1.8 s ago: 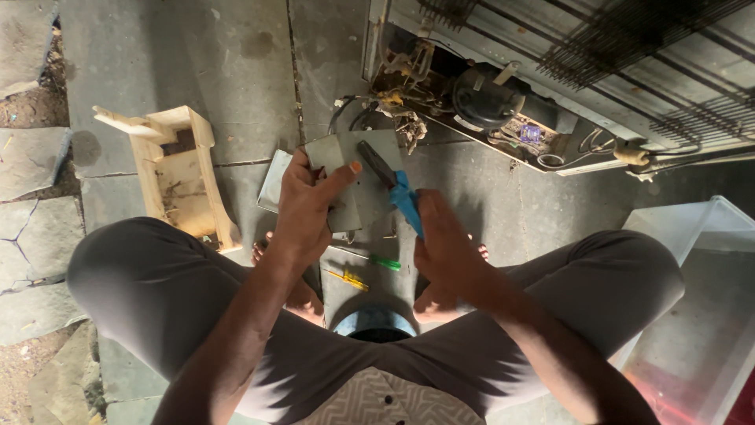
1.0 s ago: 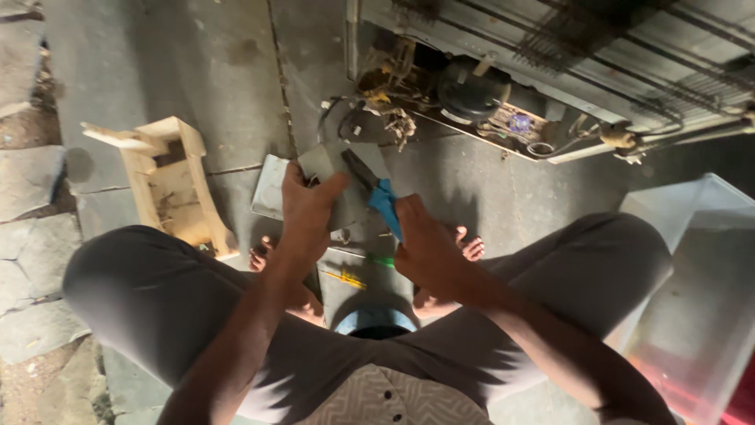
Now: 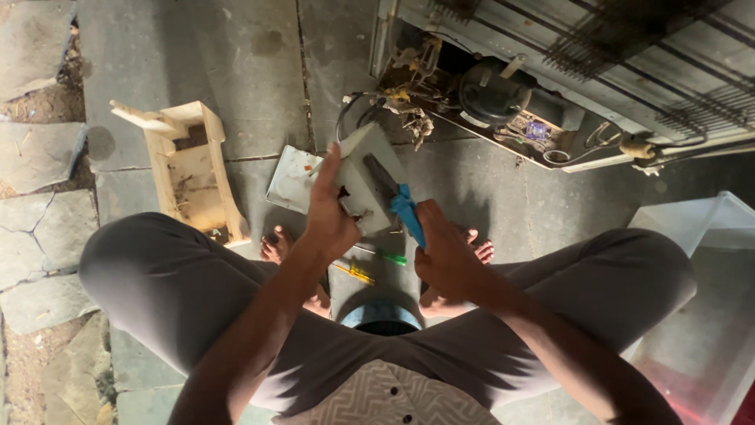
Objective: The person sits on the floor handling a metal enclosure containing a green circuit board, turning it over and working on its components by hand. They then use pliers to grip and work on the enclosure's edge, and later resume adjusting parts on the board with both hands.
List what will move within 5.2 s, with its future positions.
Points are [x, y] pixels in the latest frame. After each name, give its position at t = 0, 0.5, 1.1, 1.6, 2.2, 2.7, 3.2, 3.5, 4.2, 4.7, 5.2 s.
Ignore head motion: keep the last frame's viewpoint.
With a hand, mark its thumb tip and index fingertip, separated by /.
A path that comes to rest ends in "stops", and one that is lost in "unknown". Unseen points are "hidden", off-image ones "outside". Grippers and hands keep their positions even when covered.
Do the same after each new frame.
grey metal enclosure with mounting tab: [365, 181] [360, 173] [353, 169] [368, 174] [372, 172] [376, 185] [374, 187] [373, 186] [373, 185] [373, 179] [391, 191]
blue-handled pliers: [400, 202] [405, 195] [408, 202] [417, 184] [463, 182] [424, 187] [421, 189] [431, 193] [413, 193] [414, 189] [471, 163]
left hand: [332, 150]/[367, 150] [331, 157]/[347, 156] [337, 161]/[357, 163] [321, 140]/[367, 144] [309, 137]/[360, 142] [315, 144]/[363, 152] [313, 145]/[361, 156] [312, 144]/[360, 152] [313, 144]/[360, 152] [312, 140]/[362, 145] [335, 169]/[377, 165]
right hand: [422, 252]/[416, 223] [430, 253]/[414, 226] [422, 252]/[419, 220] [442, 234]/[438, 201] [446, 222]/[451, 193] [445, 239]/[444, 207] [441, 244]/[439, 209] [439, 254]/[434, 212] [431, 246]/[430, 212] [435, 241]/[434, 206] [449, 183]/[453, 190]

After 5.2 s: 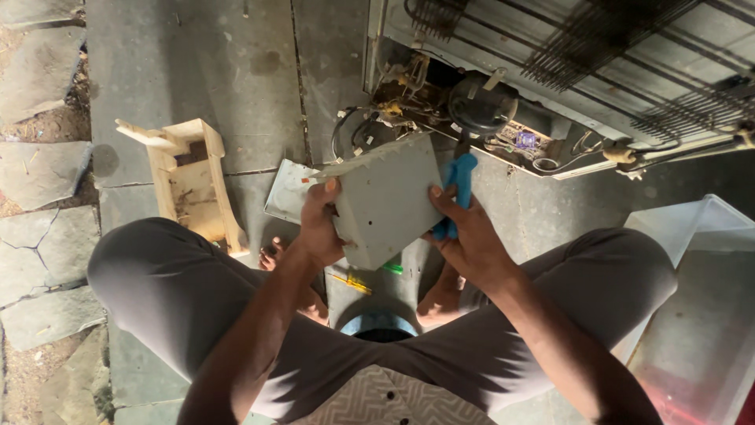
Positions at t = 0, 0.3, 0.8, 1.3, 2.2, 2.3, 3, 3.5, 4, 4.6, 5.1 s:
grey metal enclosure with mounting tab: [383, 199] [395, 186] [380, 219] [381, 194] [316, 127] [320, 127] [316, 131] [323, 132] [317, 132] [319, 133] [311, 133]
blue-handled pliers: [459, 171] [482, 151] [461, 151] [490, 140] [412, 175] [429, 177] [413, 185] [445, 178] [452, 191] [425, 175] [422, 179]
left hand: [328, 178]/[370, 175] [330, 174]/[367, 168] [365, 205]/[366, 170] [365, 178]/[365, 166] [291, 128]/[290, 116] [293, 129]/[293, 115] [294, 135]/[297, 120] [292, 135]/[296, 120] [289, 137]/[291, 122] [300, 137]/[287, 118] [317, 145]/[279, 117]
right hand: [439, 190]/[443, 198] [453, 183]/[464, 192] [429, 206]/[452, 208] [453, 188]/[461, 183] [424, 226]/[427, 200] [430, 224]/[434, 196] [426, 236]/[427, 215] [437, 226]/[440, 199] [436, 228]/[439, 203] [445, 222]/[435, 191] [452, 226]/[435, 189]

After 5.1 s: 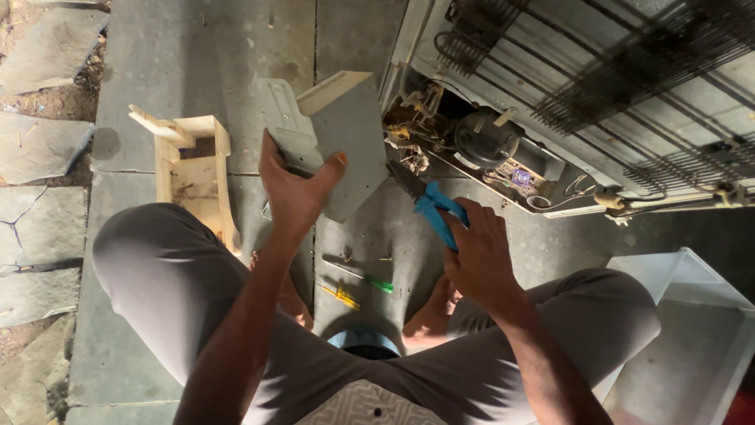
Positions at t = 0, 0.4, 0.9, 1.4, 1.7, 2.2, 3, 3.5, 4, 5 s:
grey metal enclosure with mounting tab: [334, 144] [339, 149] [348, 152] [356, 166] [364, 175] [360, 165] [336, 154] [350, 172] [363, 191] [363, 184]
blue-handled pliers: [428, 201] [428, 205] [423, 214] [420, 223] [411, 231] [412, 223] [422, 211] [421, 228] [414, 240] [429, 213]
left hand: [338, 156]/[305, 125] [352, 176]/[313, 137] [359, 199]/[326, 152] [364, 218]/[337, 170] [369, 226]/[345, 183] [373, 209]/[345, 166] [345, 190]/[314, 144] [353, 228]/[330, 177] [358, 245]/[345, 194] [377, 184]/[355, 170]
right hand: [452, 249]/[441, 211] [453, 250]/[441, 214] [453, 259]/[436, 223] [444, 269]/[432, 233] [435, 277]/[416, 248] [439, 266]/[425, 246] [444, 255]/[430, 218] [448, 266]/[432, 233] [447, 281]/[428, 250] [452, 258]/[442, 225]

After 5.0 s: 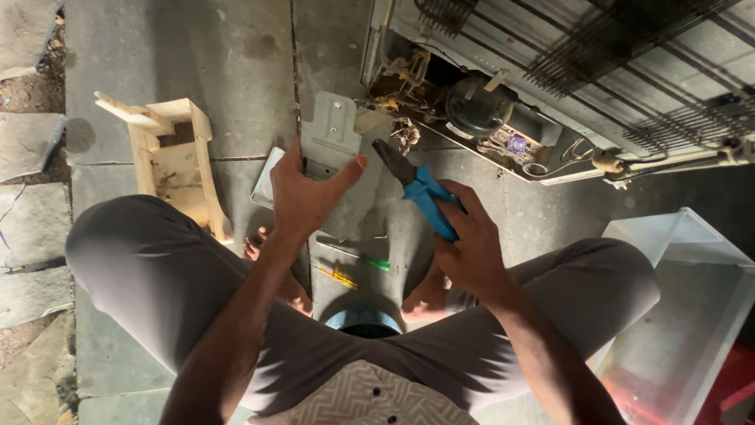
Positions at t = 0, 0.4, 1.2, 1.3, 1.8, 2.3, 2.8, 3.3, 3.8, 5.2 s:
grey metal enclosure with mounting tab: [347, 162] [344, 163] [359, 206] [360, 207] [368, 194] [362, 186] [363, 190] [364, 195] [368, 201] [347, 186]
blue-handled pliers: [419, 188] [419, 187] [412, 218] [410, 211] [436, 187] [438, 184] [436, 184] [437, 190] [431, 187] [451, 175]
left hand: [361, 161]/[338, 147] [360, 163]/[337, 146] [375, 205]/[353, 181] [374, 200]/[352, 182] [367, 179]/[352, 172] [352, 173]/[342, 163] unknown
right hand: [445, 233]/[433, 199] [444, 234]/[432, 201] [420, 269]/[420, 229] [423, 264]/[417, 226] [443, 235]/[443, 202] [448, 230]/[448, 201] [447, 233]/[447, 202] [443, 248]/[448, 206] [437, 245]/[438, 213] [478, 223]/[460, 183]

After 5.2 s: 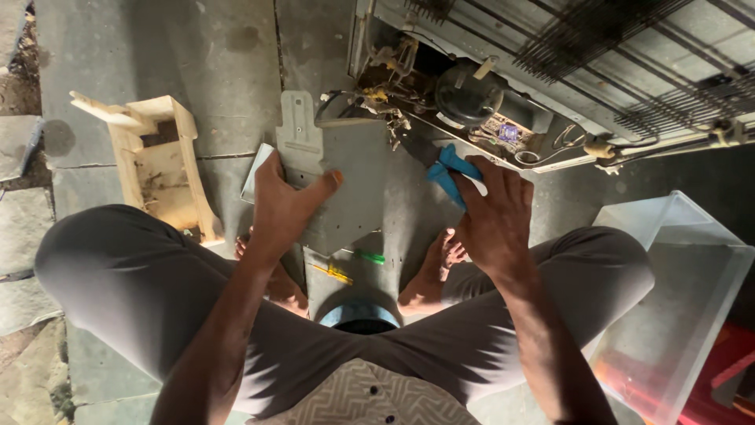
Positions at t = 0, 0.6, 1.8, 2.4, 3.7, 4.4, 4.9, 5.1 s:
grey metal enclosure with mounting tab: [337, 181] [333, 177] [334, 178] [332, 176] [329, 177] [339, 200] [336, 199] [342, 190]
blue-handled pliers: [444, 165] [431, 174] [426, 178] [426, 179] [426, 180] [426, 197] [417, 210] [426, 185]
left hand: [336, 175]/[319, 155] [352, 195]/[324, 158] [353, 197]/[326, 161] [350, 194]/[324, 156] [349, 194]/[322, 160] [358, 231]/[330, 187] [350, 237]/[324, 197] [335, 185]/[318, 165]
right hand: [472, 214]/[453, 174] [470, 214]/[445, 179] [466, 217]/[442, 182] [465, 219]/[441, 182] [463, 220]/[440, 183] [453, 236]/[447, 212] [444, 247]/[431, 218] [446, 242]/[431, 214]

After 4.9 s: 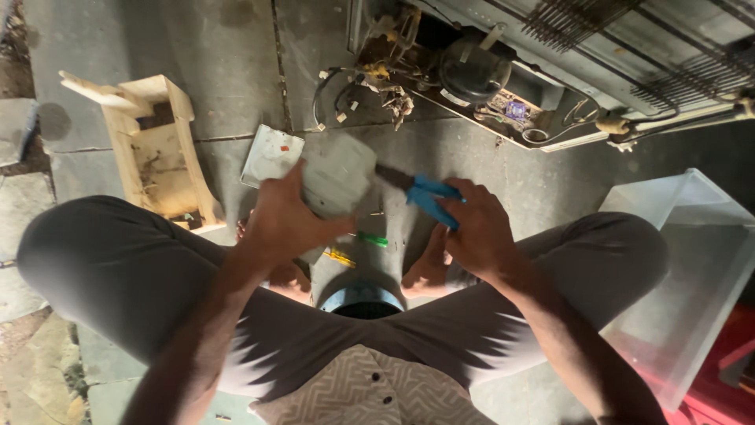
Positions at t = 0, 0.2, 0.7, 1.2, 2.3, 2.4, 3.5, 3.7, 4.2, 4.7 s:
grey metal enclosure with mounting tab: [336, 179] [342, 170] [349, 170] [346, 187] [341, 185] [339, 186] [337, 171] [333, 165] [325, 162] [338, 186]
blue-handled pliers: [420, 190] [430, 164] [474, 168] [436, 169] [468, 170] [471, 165] [433, 184] [430, 175] [418, 170] [401, 203]
left hand: [350, 218]/[323, 178] [334, 165]/[317, 144] [315, 157]/[326, 145] [322, 172]/[325, 147] [316, 182]/[312, 153] [310, 179]/[315, 151] [312, 163]/[312, 144] [301, 154]/[307, 138] [271, 142]/[317, 144] [324, 163]/[334, 166]
right hand: [448, 229]/[434, 199] [450, 223]/[435, 194] [459, 194]/[456, 166] [455, 217]/[450, 187] [458, 214]/[461, 189] [462, 212]/[461, 189] [439, 226]/[437, 205] [440, 226]/[434, 208] [424, 219]/[426, 212] [411, 226]/[411, 217]

